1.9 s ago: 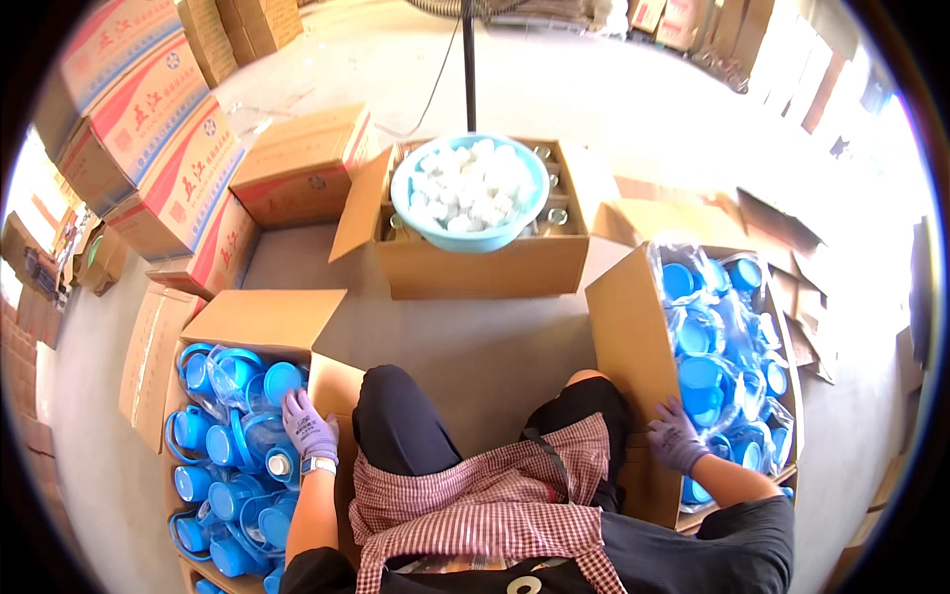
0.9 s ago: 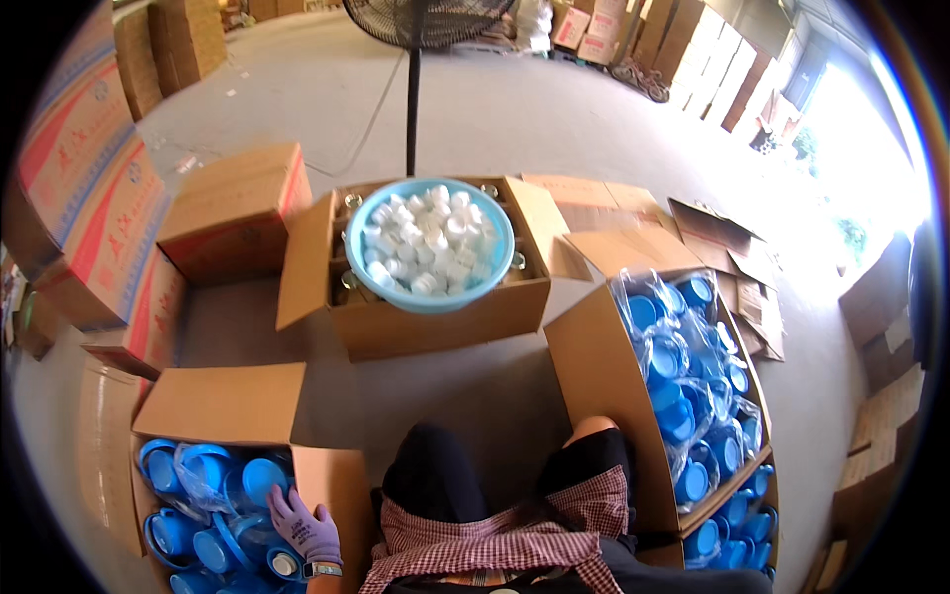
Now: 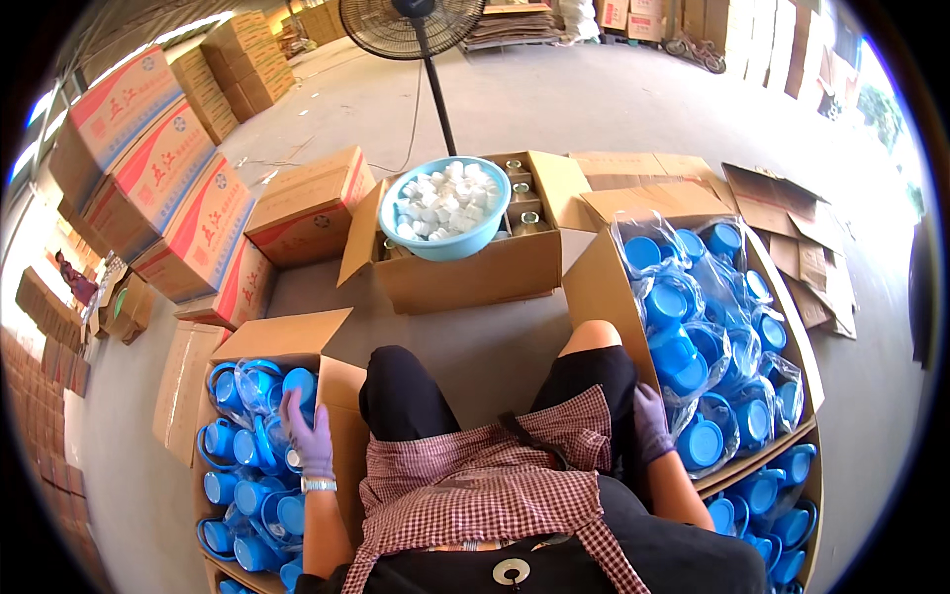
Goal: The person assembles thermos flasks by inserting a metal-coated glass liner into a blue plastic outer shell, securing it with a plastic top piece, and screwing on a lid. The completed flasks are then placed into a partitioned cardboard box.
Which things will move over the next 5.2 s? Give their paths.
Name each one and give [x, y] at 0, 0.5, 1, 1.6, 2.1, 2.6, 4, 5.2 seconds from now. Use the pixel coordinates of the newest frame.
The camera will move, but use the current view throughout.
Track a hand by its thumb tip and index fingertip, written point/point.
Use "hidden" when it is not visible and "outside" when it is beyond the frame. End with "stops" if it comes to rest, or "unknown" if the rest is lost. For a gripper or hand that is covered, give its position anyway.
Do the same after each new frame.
light blue basin of white stoppers: [445, 206] [445, 206] [447, 225] [465, 307] [469, 301] [443, 283] outside hidden
partitioned cardboard box of glass liners: [468, 252] [468, 252] [485, 237] [492, 267] [482, 288] stops
left hand: [323, 410]/[299, 389] [368, 298]/[355, 288] [371, 274]/[371, 276] [378, 357]/[382, 357] [376, 311]/[387, 317] [382, 310]/[381, 315] outside [490, 337]/[485, 318]
right hand: [631, 388]/[625, 387] [563, 242]/[579, 237] [552, 243]/[552, 242] [590, 328]/[593, 318] [654, 313]/[663, 298] [684, 339]/[699, 321] [314, 465]/[300, 451] [546, 314]/[549, 304]

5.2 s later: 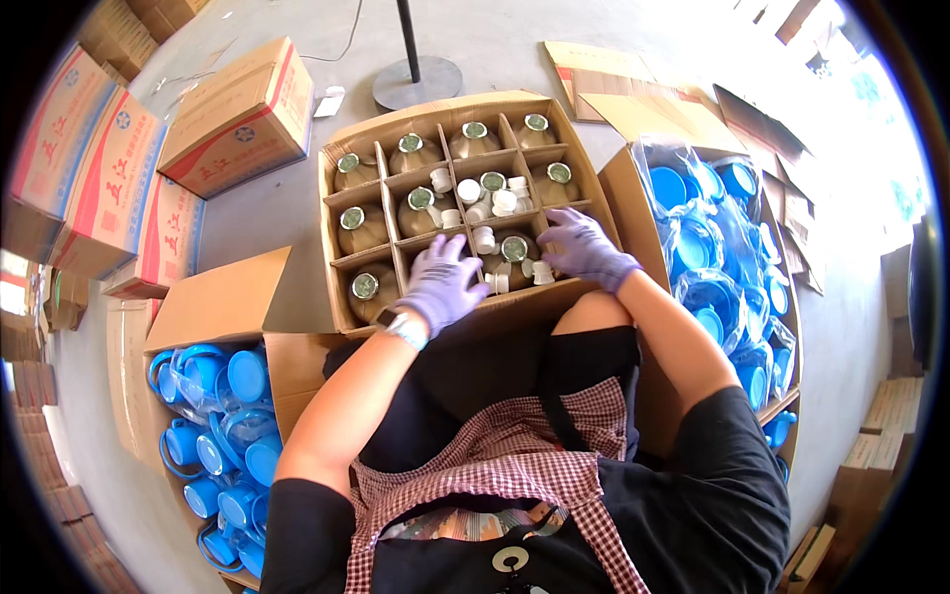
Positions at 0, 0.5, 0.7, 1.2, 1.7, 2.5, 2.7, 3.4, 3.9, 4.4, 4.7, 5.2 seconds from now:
white stopper: [542, 272] [572, 236] [575, 237] [583, 238] [591, 240] stops
white stopper: hidden [489, 251] [442, 259] stops
white stopper: hidden hidden [502, 205] [502, 205] [515, 224] [517, 251] stops
white stopper: hidden hidden [480, 243] [480, 243] [442, 258] [374, 287] [368, 288] stops
white stopper: hidden hidden hidden hidden [518, 187] [514, 189] [545, 161] [563, 173] stops
white stopper: [469, 190] [469, 190] [469, 190] [469, 190] [469, 190] [469, 190] [469, 190] [424, 175] [424, 200] hidden hidden hidden
white stopper: hidden hidden hidden hidden hidden hidden [518, 213] [515, 211] [506, 180] [503, 182] stops
white stopper: hidden hidden hidden hidden hidden [478, 217] [478, 217] [478, 217] [478, 217] [478, 217] [478, 217] [465, 129]
left hand: [483, 292]/[472, 265] [495, 272]/[477, 246] [447, 274]/[429, 248] [456, 280]/[438, 245] [487, 254]/[487, 239] [380, 312]/[378, 271] [377, 325]/[372, 276] [435, 191]/[420, 170] [432, 220]/[420, 193] [424, 236]/[421, 190] [444, 227]/[433, 200] [448, 221]/[444, 194]
right hand: [549, 257]/[550, 244] [565, 249]/[572, 227] [565, 236]/[574, 221] [532, 218]/[542, 207] [512, 235]/[512, 219] [514, 198]/[518, 172] [535, 178]/[539, 151] [513, 220]/[522, 197] [494, 201]/[499, 178] [465, 193]/[473, 191] [485, 216]/[473, 213] [465, 144]/[475, 126]

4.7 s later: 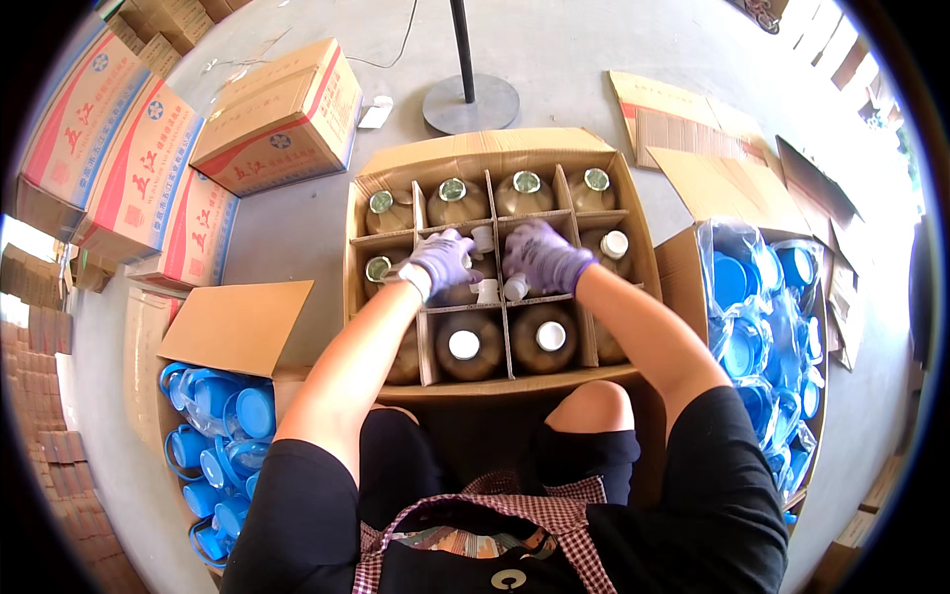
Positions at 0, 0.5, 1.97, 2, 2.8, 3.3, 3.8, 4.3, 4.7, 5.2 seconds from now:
partitioned cardboard box of glass liners: [499, 267] [499, 267] [499, 267] [499, 267] [499, 267] [499, 267] [499, 267] [499, 267] [499, 267] [541, 277]
white stopper: [517, 287] [519, 182] [571, 187] stops
white stopper: [487, 291] [488, 279] [376, 275] [374, 272] [416, 250] stops
white stopper: hidden hidden hidden hidden hidden hidden [227, 493] [511, 267] [510, 242] [509, 215]
white stopper: hidden hidden hidden hidden hidden hidden [231, 542] [419, 303] [398, 180] [411, 182]
left hand: [482, 287]/[475, 252] [487, 284]/[486, 251] [397, 293]/[372, 252] [390, 297]/[363, 255] [236, 588]/[225, 593] [235, 593]/outside [220, 524]/[202, 488] [377, 269]/[434, 274] [421, 188]/[402, 167] [430, 201]/[425, 167]
right hand: [528, 281]/[515, 275] [517, 196]/[530, 175] [568, 164]/[587, 166] [581, 166]/[597, 166] [663, 242]/[660, 226] [655, 260]/[649, 244] [424, 462]/[389, 419] [506, 275]/[515, 252] [482, 184]/[493, 171] [475, 218]/[493, 180]

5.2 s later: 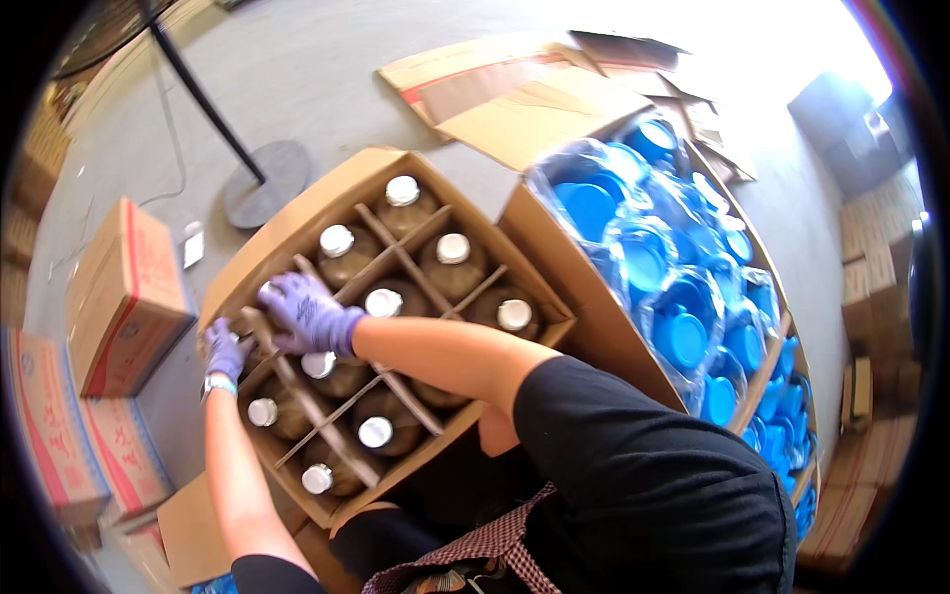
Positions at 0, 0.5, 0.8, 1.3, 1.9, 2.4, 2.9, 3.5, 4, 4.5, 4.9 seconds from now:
blue cup lid: hidden [720, 400] [720, 400] [720, 400] [743, 370] [754, 357] hidden hidden hidden hidden hidden
blue thermos shell with handle: hidden hidden hidden [721, 425] [721, 425] [721, 425] [718, 413] hidden [494, 507] [491, 537] [491, 563]
blue thermos top piece: hidden hidden hidden hidden [712, 409] [712, 409] [736, 405] hidden [430, 482] [416, 481] [408, 534]
clear plastic bag: hidden hidden hidden [712, 426] [712, 426] [712, 426] [700, 424] outside [507, 566] [529, 569] [526, 589]
white stopper: [282, 327] [269, 300] stops
left hand: [248, 344]/[221, 319] [267, 367]/[223, 346] [312, 423]/[265, 398] [310, 585]/[281, 560] [317, 553]/[278, 520] [433, 558]/[403, 533] outside outside outside [361, 545]/[408, 492] outside/[394, 574]
right hand: [279, 346]/[265, 298] [428, 395]/[412, 370] [575, 393]/[565, 369] [714, 329]/[715, 324] [742, 396]/[768, 349] [730, 414]/[755, 371] [751, 384]/[746, 374] unknown

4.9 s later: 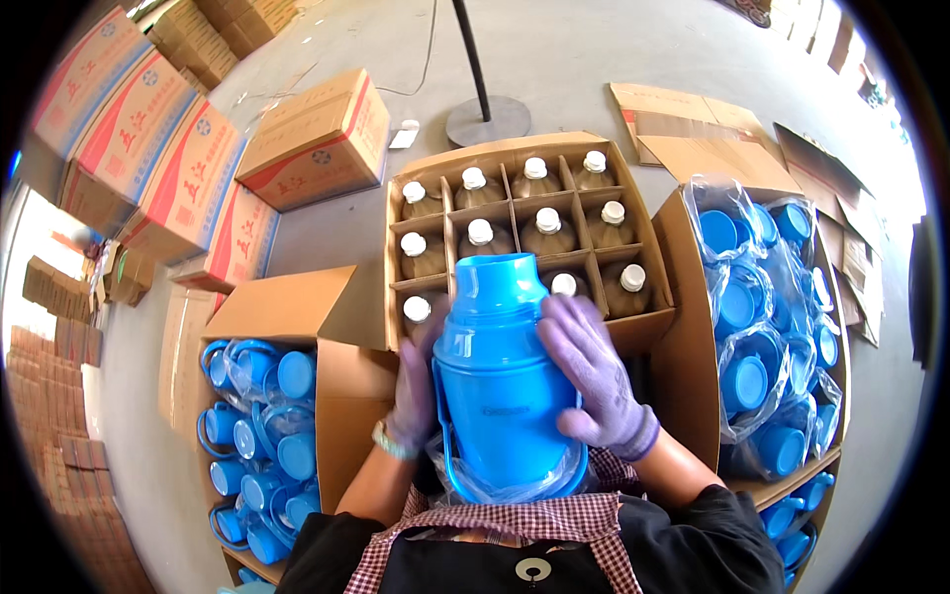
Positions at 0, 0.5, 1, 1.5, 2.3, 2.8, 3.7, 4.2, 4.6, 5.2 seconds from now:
blue thermos top piece: [496, 301] [494, 297] [503, 294] [505, 293] [407, 275] [368, 236] [337, 289] [491, 274] [502, 291] [493, 300]
silvery glass liner: [566, 294] [566, 294] [566, 294] [566, 294] [561, 297] [545, 138] [488, 305] [497, 345] [497, 345] hidden
white stopper: [564, 285] [564, 285] [564, 285] [564, 285] [564, 283] [544, 269] [467, 220] hidden hidden hidden
left hand: [402, 382]/[452, 336] [410, 384]/[446, 337] [405, 368]/[437, 334] [372, 389]/[439, 337] [347, 274]/[388, 244] [335, 194]/[398, 163] [329, 258]/[364, 233] [439, 238]/[498, 234] [468, 241]/[512, 238] [447, 263]/[501, 254]
right hand: [587, 367]/[580, 299] [567, 360]/[567, 300] [581, 332]/[575, 287] [582, 337]/[571, 301] [556, 308]/[562, 259] outside [474, 231]/[471, 222] [577, 325]/[573, 305] [472, 253]/[479, 235] [476, 293]/[477, 245]

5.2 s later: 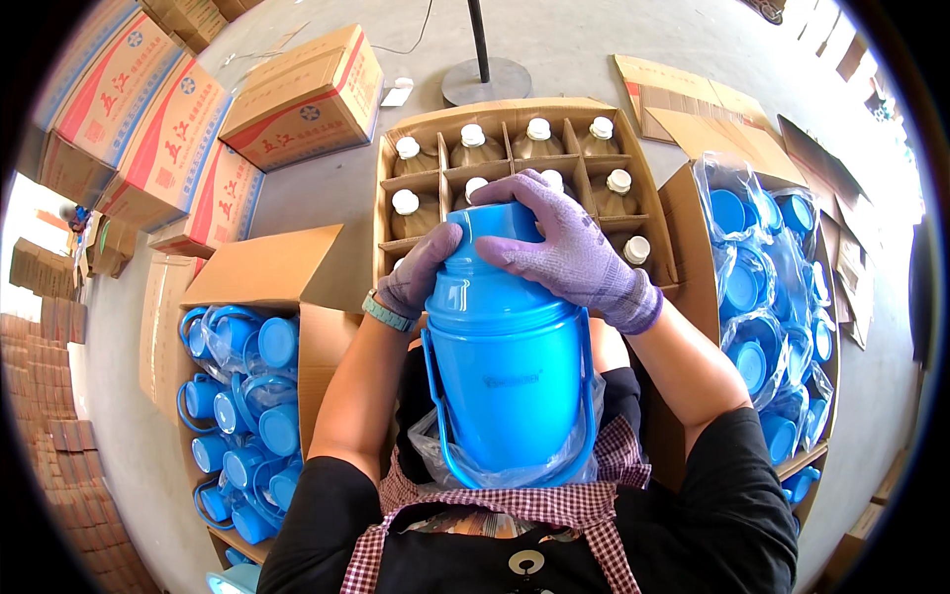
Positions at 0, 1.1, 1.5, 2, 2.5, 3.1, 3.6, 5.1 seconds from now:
blue thermos shell with handle: [511, 394] [522, 402] [522, 469] [533, 475] [560, 455] [520, 499] [529, 491] [485, 360]
blue thermos top piece: [500, 264] [511, 292] [500, 489] [574, 504] [609, 440] outside [563, 588] [296, 311]
clear plastic bag: [502, 466] [515, 482] [452, 509] [495, 512] [494, 468] [473, 513] [481, 511] [530, 376]
white stopper: hidden hidden [553, 434] hidden hidden hidden hidden [251, 301]
left hand: [449, 221]/[504, 216] [430, 266]/[490, 252] [413, 301]/[510, 301] [520, 512]/[502, 417] [547, 540]/[519, 438] [475, 545]/[509, 445] [491, 536]/[505, 427] [375, 386]/[404, 340]
right hand: [483, 256]/[484, 202] [460, 278]/[435, 188] [531, 500]/[454, 397] [610, 486]/[574, 437] [609, 443]/[620, 340] outside [605, 584]/[563, 536] [606, 376]/[592, 345]

